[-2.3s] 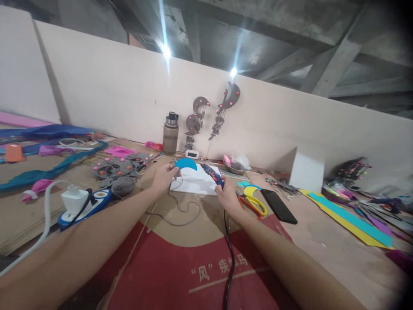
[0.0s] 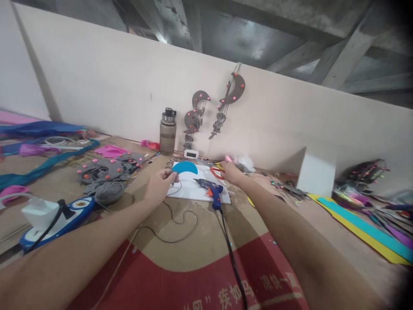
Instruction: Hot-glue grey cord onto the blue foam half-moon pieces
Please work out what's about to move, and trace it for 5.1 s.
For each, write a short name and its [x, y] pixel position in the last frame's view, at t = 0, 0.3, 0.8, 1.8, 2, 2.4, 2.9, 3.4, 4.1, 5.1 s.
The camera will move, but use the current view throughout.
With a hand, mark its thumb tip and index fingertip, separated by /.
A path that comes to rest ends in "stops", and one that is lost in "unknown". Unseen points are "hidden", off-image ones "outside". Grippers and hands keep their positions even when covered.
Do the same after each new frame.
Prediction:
blue foam crescent: [185, 167] [186, 168] [186, 166] [186, 164] [189, 165] [195, 171] [195, 176] [195, 174] [194, 169] [196, 172]
blue hot glue gun: [212, 189] [212, 189] [212, 189] [212, 189] [225, 202] [224, 203] [224, 203] [224, 203] [230, 195] [211, 186]
red and yellow scissors: [216, 171] [214, 172] [225, 181] stops
grey cord: [184, 216] [184, 215] [184, 217] [180, 222] stops
white work board: [198, 183] [198, 183] [202, 187] [207, 198] stops
left hand: [178, 173]/[178, 177] [179, 173]/[179, 177] [179, 172]/[178, 176] [179, 171]/[178, 174] [180, 172]/[180, 176] [187, 178]/[185, 182] [186, 181]/[185, 183] [188, 179]/[186, 182] [186, 176]/[185, 179] [190, 180]/[187, 182]
right hand: [221, 173]/[220, 167] [223, 170]/[221, 167] [227, 188]/[227, 190] [234, 191]/[233, 196] [223, 206]/[232, 201] [232, 190]/[233, 193] [232, 183]/[232, 182] [237, 178]/[236, 181] [230, 207]/[232, 208] [208, 198]/[205, 195]

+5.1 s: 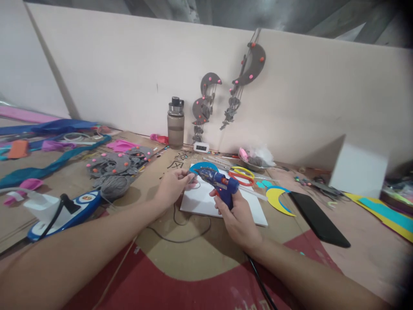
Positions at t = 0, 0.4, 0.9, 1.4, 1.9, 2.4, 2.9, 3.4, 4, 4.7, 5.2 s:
blue foam crescent: [204, 166] [206, 169] [207, 170] [207, 170] [206, 169] [205, 168] [203, 167] [202, 165] [197, 157] [220, 175] [224, 170]
blue hot glue gun: [221, 183] [219, 184] [219, 185] [219, 186] [219, 186] [219, 185] [220, 185] [220, 184] [222, 181] [221, 192] [219, 203]
grey cord: [187, 223] [187, 223] [187, 223] [188, 222] [188, 222] [188, 221] [187, 222] [188, 222] [187, 222] [186, 241] [187, 240]
left hand: [197, 175]/[194, 177] [199, 177]/[195, 179] [202, 177]/[197, 180] [201, 178]/[198, 180] [200, 177]/[197, 179] [199, 176]/[196, 179] [198, 175]/[196, 178] [198, 174]/[195, 177] [190, 165]/[189, 169] [206, 185]/[212, 179] [209, 174]/[209, 178]
right hand: [218, 196]/[215, 192] [215, 198]/[214, 191] [215, 198]/[214, 193] [215, 199]/[214, 194] [215, 199]/[214, 192] [215, 198]/[214, 192] [216, 197]/[215, 190] [217, 197]/[216, 189] [220, 193]/[220, 188] [209, 191]/[214, 179] [222, 183]/[220, 190]

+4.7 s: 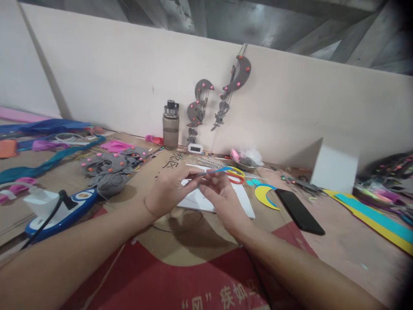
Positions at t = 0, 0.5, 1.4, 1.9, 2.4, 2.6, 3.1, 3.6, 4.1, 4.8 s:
blue foam crescent: [212, 171] [215, 167] [221, 174] [223, 178] [224, 177] [224, 177] [224, 178] [220, 181] [203, 161] [204, 166]
blue hot glue gun: [212, 186] [210, 194] stops
grey cord: [181, 229] [182, 229] [191, 229] [187, 228] [188, 230] [187, 230] [187, 229] [186, 229] [186, 229] [190, 226]
left hand: [200, 180]/[205, 175] [202, 171]/[202, 174] [201, 177]/[203, 183] [209, 183]/[201, 181] [203, 177]/[200, 178] [201, 175]/[203, 181] [202, 176]/[202, 179] [209, 189]/[204, 183] [205, 179]/[203, 181] [206, 184]/[205, 191]
right hand: [202, 185]/[206, 175] [213, 179]/[212, 185] [213, 182]/[211, 184] [211, 184]/[209, 186] [212, 183]/[208, 187] [211, 183]/[207, 185] [210, 184]/[207, 185] [210, 185]/[209, 191] [214, 182]/[215, 181] [214, 185]/[215, 190]

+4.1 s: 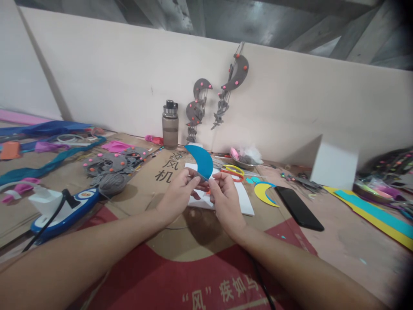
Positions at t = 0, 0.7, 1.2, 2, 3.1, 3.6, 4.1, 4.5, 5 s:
blue foam crescent: [202, 159] [202, 164] [200, 167] [191, 157] [179, 155] [183, 160] stops
blue hot glue gun: [206, 189] [206, 189] [206, 189] [206, 189] [232, 169] [211, 179] stops
grey cord: [186, 226] [190, 223] [190, 222] [193, 198] [189, 217] [190, 220] stops
left hand: [203, 176]/[202, 179] [205, 182]/[204, 188] [206, 182]/[205, 185] [198, 173]/[196, 173] [188, 171]/[184, 170] [193, 176]/[188, 177] [191, 177]/[188, 176] [192, 176]/[188, 176] [190, 175]/[186, 173]
right hand: [212, 179]/[213, 178] [213, 182]/[214, 187] [213, 184]/[213, 188] [198, 202]/[195, 206] [225, 180]/[225, 176] [209, 191]/[206, 191] [207, 191]/[205, 188] stops

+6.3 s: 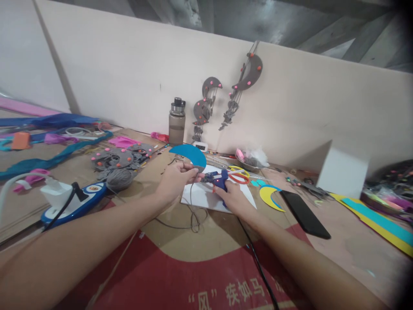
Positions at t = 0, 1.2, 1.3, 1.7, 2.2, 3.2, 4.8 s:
blue foam crescent: [190, 153] [198, 157] [199, 158] [202, 159] [204, 160] [213, 165] [200, 141]
blue hot glue gun: [217, 179] [217, 188] [217, 188] [217, 188] hidden hidden [213, 183]
grey cord: [194, 220] [199, 219] [199, 219] [202, 214] [205, 208] [207, 207] [202, 207]
left hand: [199, 170]/[193, 168] [206, 174]/[201, 172] [206, 174]/[201, 174] [207, 175]/[203, 176] [206, 175]/[204, 178] [208, 182]/[205, 180] [188, 154]/[188, 156]
right hand: [215, 186]/[218, 190] [216, 177]/[215, 180] [217, 177]/[215, 180] [217, 178]/[215, 181] [216, 180]/[215, 183] [213, 183]/[214, 183] [214, 190]/[219, 186]

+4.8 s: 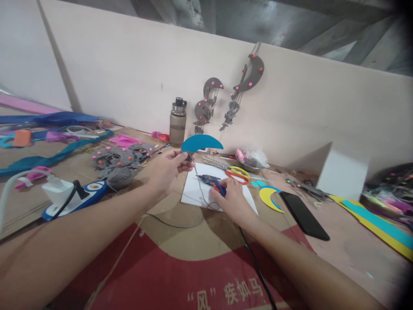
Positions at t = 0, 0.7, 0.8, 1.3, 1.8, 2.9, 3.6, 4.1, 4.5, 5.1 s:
blue foam crescent: [201, 141] [206, 153] [205, 153] [202, 161] [208, 163] [206, 162] [204, 159] [205, 156] [209, 158] [211, 158]
blue hot glue gun: [214, 183] [233, 172] [239, 173] [228, 175] [220, 180] [218, 181] [219, 180] [220, 178] [216, 179] [212, 186]
left hand: [189, 154]/[189, 156] [193, 160]/[193, 164] [194, 160]/[193, 165] [198, 167]/[196, 170] [199, 169]/[198, 172] [198, 169]/[196, 171] [197, 166]/[194, 169] [195, 162]/[193, 166] [198, 163]/[196, 166] [199, 164]/[197, 166]
right hand: [214, 190]/[219, 186] [228, 184]/[229, 180] [231, 184]/[233, 180] [219, 188]/[217, 184] [213, 191]/[212, 190] [212, 192]/[212, 186] [213, 191]/[214, 185] [214, 190]/[214, 188] [214, 186]/[214, 186] [217, 184]/[223, 186]

